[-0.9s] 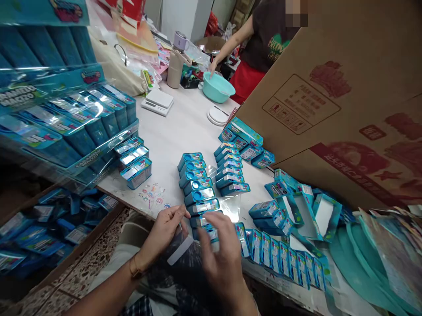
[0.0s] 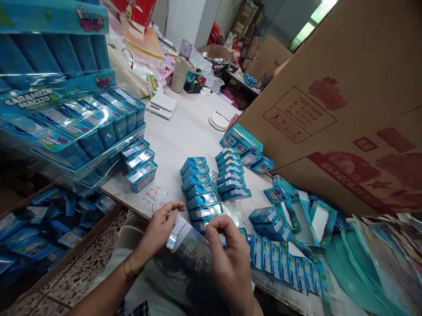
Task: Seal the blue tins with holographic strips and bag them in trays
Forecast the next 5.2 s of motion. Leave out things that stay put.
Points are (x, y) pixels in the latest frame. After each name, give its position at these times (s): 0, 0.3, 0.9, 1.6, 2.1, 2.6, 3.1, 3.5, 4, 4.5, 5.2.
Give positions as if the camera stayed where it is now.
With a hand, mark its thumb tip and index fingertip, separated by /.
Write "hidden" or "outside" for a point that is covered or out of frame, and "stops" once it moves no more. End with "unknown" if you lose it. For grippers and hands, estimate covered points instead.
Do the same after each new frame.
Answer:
holographic sticker sheet: (191, 259) (186, 256) (189, 255) (192, 256) (198, 253) (197, 248) (192, 259) (186, 264) (181, 262) (190, 258) (188, 242)
holographic strip: hidden hidden hidden (197, 225) (200, 201) (203, 198) (209, 210) (209, 210) (209, 210) hidden hidden
holographic strip: hidden hidden hidden hidden hidden hidden hidden hidden hidden (201, 204) (199, 185)
left hand: (182, 210)/(185, 206) (184, 209)/(187, 206) (187, 213)/(192, 204) (183, 201)/(187, 202) (192, 196)/(189, 211) (197, 198)/(193, 209) (192, 198)/(193, 208) (189, 214)/(189, 204) (189, 213)/(189, 204) (174, 187)/(185, 199) (193, 184)/(190, 198)
right hand: (210, 228)/(206, 237) (190, 232)/(192, 222) (195, 229)/(197, 216) (211, 222)/(209, 231) (212, 194)/(211, 201) (212, 194)/(210, 200) (213, 207)/(212, 196) (194, 227)/(187, 224) (192, 231)/(184, 230) (211, 204)/(209, 209) (208, 177)/(208, 184)

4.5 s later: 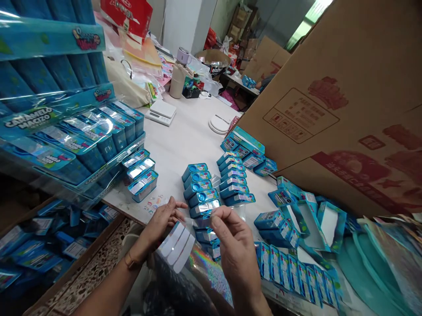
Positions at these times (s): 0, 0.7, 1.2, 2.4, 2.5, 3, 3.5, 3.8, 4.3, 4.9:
holographic sticker sheet: (194, 272) (191, 255) (190, 249) (185, 278) (185, 282) (185, 277) (196, 275) (193, 258) (193, 243) (198, 265)
holographic strip: (203, 216) (200, 194) (201, 196) (208, 197) (208, 197) (208, 197) hidden hidden hidden hidden
holographic strip: hidden hidden hidden hidden hidden hidden (200, 220) (197, 193) (195, 186) (201, 185)
left hand: (175, 196)/(187, 208) (194, 193)/(191, 207) (196, 195)/(192, 209) (190, 248)/(188, 250) (191, 243)/(183, 252) (196, 233)/(188, 243) (183, 204)/(189, 206) (189, 195)/(187, 205) (191, 184)/(187, 196) (189, 190)/(185, 201)
right hand: (213, 216)/(211, 221) (209, 185)/(210, 192) (210, 188)/(210, 195) (199, 261)/(196, 251) (200, 262)/(195, 258) (204, 261)/(195, 249) (211, 214)/(212, 222) (203, 185)/(205, 192) (204, 181)/(203, 185) (216, 200)/(216, 190)

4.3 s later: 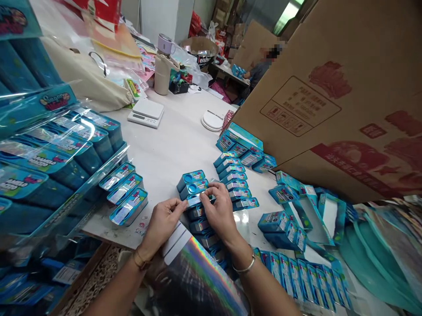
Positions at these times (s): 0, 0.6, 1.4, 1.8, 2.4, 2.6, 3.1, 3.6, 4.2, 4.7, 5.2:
holographic sticker sheet: (198, 276) (206, 305) outside (199, 313) (191, 311) (186, 277) (178, 265) (178, 285) outside outside outside
holographic strip: hidden hidden hidden (223, 307) (197, 209) (194, 191) (192, 187) (196, 187) (205, 199) (205, 199) hidden
left hand: (189, 201)/(186, 213) (186, 210)/(184, 221) (196, 220)/(194, 222) (185, 214)/(185, 215) (195, 212)/(190, 226) (191, 190)/(187, 201) (191, 188)/(184, 198) (189, 188)/(182, 202) (189, 200)/(186, 202) (182, 189)/(179, 190) (168, 219)/(201, 205)
right hand: (204, 193)/(203, 199) (221, 223)/(219, 209) (216, 284)/(210, 284) (237, 287)/(234, 299) (208, 205)/(219, 200) (203, 184)/(205, 180) (201, 183)/(196, 182) (207, 182)/(202, 175) (208, 297)/(207, 281) (216, 300)/(209, 312) (215, 198)/(216, 201)

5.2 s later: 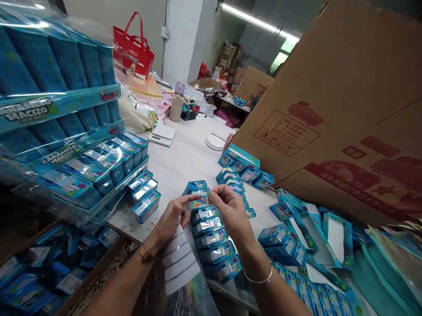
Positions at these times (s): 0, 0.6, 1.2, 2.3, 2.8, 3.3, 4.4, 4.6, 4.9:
holographic sticker sheet: (181, 285) (186, 254) (189, 261) (190, 296) (210, 281) (240, 259) (196, 128) (195, 123) (197, 119)
holographic strip: (201, 197) (192, 182) (194, 182) (201, 181) (201, 181) hidden hidden hidden hidden
row of blue tins: (208, 224) (208, 224) (208, 224) (206, 219) (192, 184) (206, 180) stops
blue cardboard display tray: (244, 155) (244, 155) (244, 155) (244, 155) (244, 155) (244, 155) (242, 199) (241, 216) (246, 223)
left hand: (179, 200)/(201, 203) (187, 182)/(186, 193) (190, 185)/(187, 198) (196, 227)/(190, 203) unknown
right hand: (209, 191)/(211, 195) (200, 179)/(200, 180) (202, 183)/(198, 176) (217, 271)/(221, 225) (173, 224)/(192, 189) (251, 180)/(254, 172) unknown

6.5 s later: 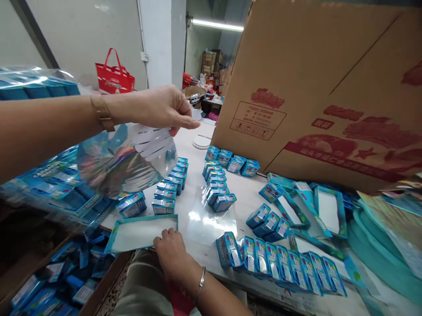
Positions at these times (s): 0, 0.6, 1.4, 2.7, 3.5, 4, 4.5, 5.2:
holographic sticker sheet: (127, 160) (171, 118) (180, 139) (174, 156) (165, 128) (185, 139) (197, 142) (95, 268)
pair of blue tins: (212, 154) (212, 154) (212, 154) (212, 154) (212, 154) (224, 156) (224, 157) (189, 199)
pair of blue tins: (224, 158) (224, 158) (224, 155) (190, 220) (201, 210) stops
pair of blue tins: (236, 164) (236, 164) (235, 162) (205, 251) (210, 234) stops
pair of blue tins: (250, 168) (250, 168) (250, 168) (250, 168) (250, 168) (247, 166) (251, 168) (301, 268)
left hand: (195, 122)/(182, 128) (214, 136)/(212, 133) (208, 151)/(216, 146) (201, 209)/(206, 225) (201, 164)/(204, 166) (225, 156)/(228, 149) (226, 156)/(231, 152) (195, 207)/(192, 190)
right hand: (156, 254)/(157, 248) (210, 207)/(209, 198) (236, 163)/(237, 150) (217, 263)/(198, 232) (238, 197)/(236, 183) (252, 170)/(248, 155) (255, 170)/(254, 159) (315, 278)/(315, 225)

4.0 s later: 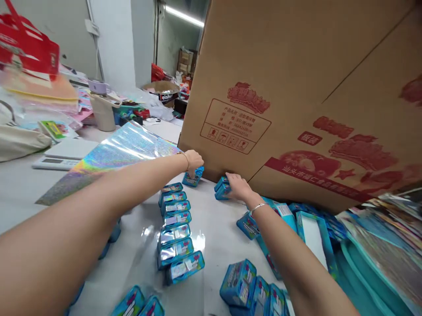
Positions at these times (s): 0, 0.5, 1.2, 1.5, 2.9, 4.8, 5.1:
holographic sticker sheet: (112, 158) (137, 163) hidden hidden hidden hidden hidden
pair of blue tins: (193, 176) (194, 177) (101, 296) (116, 249) (118, 193) stops
pair of blue tins: (223, 188) (228, 192) hidden hidden outside outside outside
blue tin: (249, 225) (249, 225) (249, 225) (249, 225) (249, 225) (263, 225) hidden
left hand: (193, 177)/(197, 167) (195, 178)/(202, 171) outside outside/(96, 283) unknown
right hand: (229, 195)/(224, 174) (233, 198)/(232, 181) unknown

